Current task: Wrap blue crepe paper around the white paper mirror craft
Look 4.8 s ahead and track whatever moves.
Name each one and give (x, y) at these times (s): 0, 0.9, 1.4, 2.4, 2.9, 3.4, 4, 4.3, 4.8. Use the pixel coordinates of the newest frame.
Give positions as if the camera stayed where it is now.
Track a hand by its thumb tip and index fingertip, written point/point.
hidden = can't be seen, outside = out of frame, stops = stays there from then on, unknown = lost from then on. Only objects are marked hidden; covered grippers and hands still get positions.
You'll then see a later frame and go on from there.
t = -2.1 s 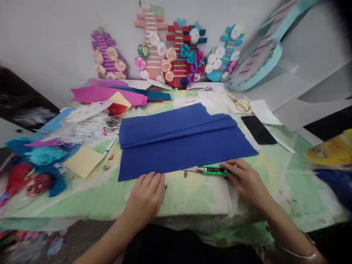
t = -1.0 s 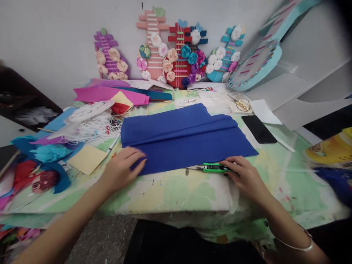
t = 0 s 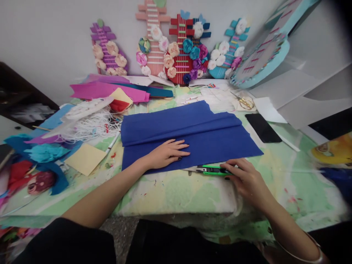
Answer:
green utility knife: (212, 170) (205, 169) (207, 172) (202, 168) (203, 167) (195, 168) (194, 166) (192, 166) (192, 169)
right hand: (229, 172)/(220, 166) (221, 170)/(211, 166) (222, 175)/(213, 168) (215, 170)/(206, 165) (217, 168)/(209, 163) (208, 170)/(199, 164) (207, 168)/(198, 162) (205, 168)/(195, 163) (206, 172)/(196, 167)

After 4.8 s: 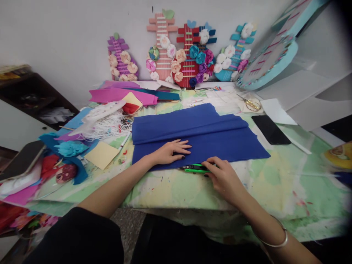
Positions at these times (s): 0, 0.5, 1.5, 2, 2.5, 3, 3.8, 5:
blue crepe paper sheet: (194, 138) (194, 138) (194, 138) (194, 138) (188, 141) (199, 135) (205, 136) (206, 145)
green utility knife: (197, 169) (198, 170) (196, 168) (202, 173) (202, 173) (202, 173) (215, 169) (224, 174)
left hand: (184, 157)/(193, 154) (182, 157)/(193, 154) (182, 154)/(192, 152) (184, 168)/(193, 160) (142, 143)/(134, 134) (155, 129)/(148, 127) (162, 135)/(153, 126) (188, 178)/(201, 165)
right hand: (211, 170)/(201, 165) (212, 172)/(202, 167) (209, 172)/(200, 166) (225, 159)/(219, 153) (232, 120)/(237, 118) unknown

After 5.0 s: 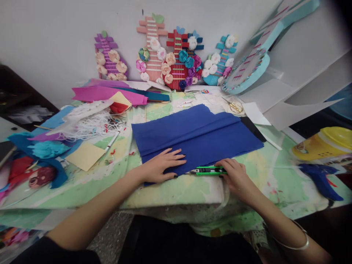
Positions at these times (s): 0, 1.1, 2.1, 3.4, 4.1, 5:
green utility knife: (210, 171) (208, 175) (202, 176) (209, 178) (200, 177) (196, 180)
right hand: (225, 173)/(215, 168) (227, 178)/(215, 172) (219, 179)/(208, 174) (226, 181)/(215, 175) (216, 179)/(205, 175) (212, 181)/(201, 177)

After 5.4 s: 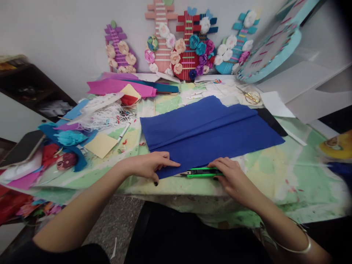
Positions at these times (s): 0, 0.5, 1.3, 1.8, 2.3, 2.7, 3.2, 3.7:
green utility knife: (202, 173) (202, 174) (198, 179) (196, 180) (193, 179) (195, 182) (191, 183) (191, 184)
left hand: (158, 182)/(182, 166) (158, 182)/(180, 165) (157, 183)/(181, 165) (156, 182)/(180, 165) (159, 172)/(177, 166) (157, 175)/(178, 167) (155, 181)/(178, 167) (161, 179)/(177, 169)
right hand: (220, 174)/(208, 169) (221, 177)/(208, 171) (217, 183)/(205, 177) (214, 183)/(203, 177) (208, 183)/(200, 177) (211, 186)/(202, 180) (207, 186)/(197, 180) (208, 188)/(199, 182)

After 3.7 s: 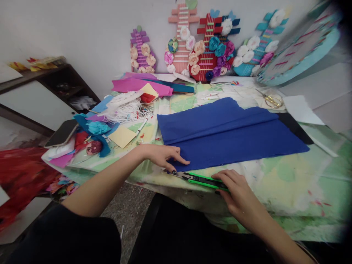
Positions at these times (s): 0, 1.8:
blue crepe paper sheet: (227, 136) (217, 140)
left hand: (175, 172)/(191, 165) (208, 124)/(204, 119)

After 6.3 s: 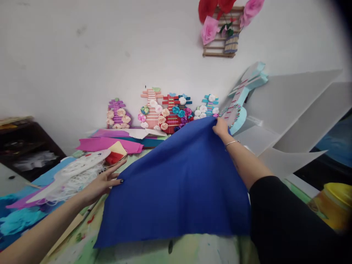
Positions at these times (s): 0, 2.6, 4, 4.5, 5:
blue crepe paper sheet: (181, 189) (185, 197) (178, 185) (166, 191) (153, 193)
white paper mirror craft: (83, 164) hidden (167, 212) (166, 211) (152, 213)

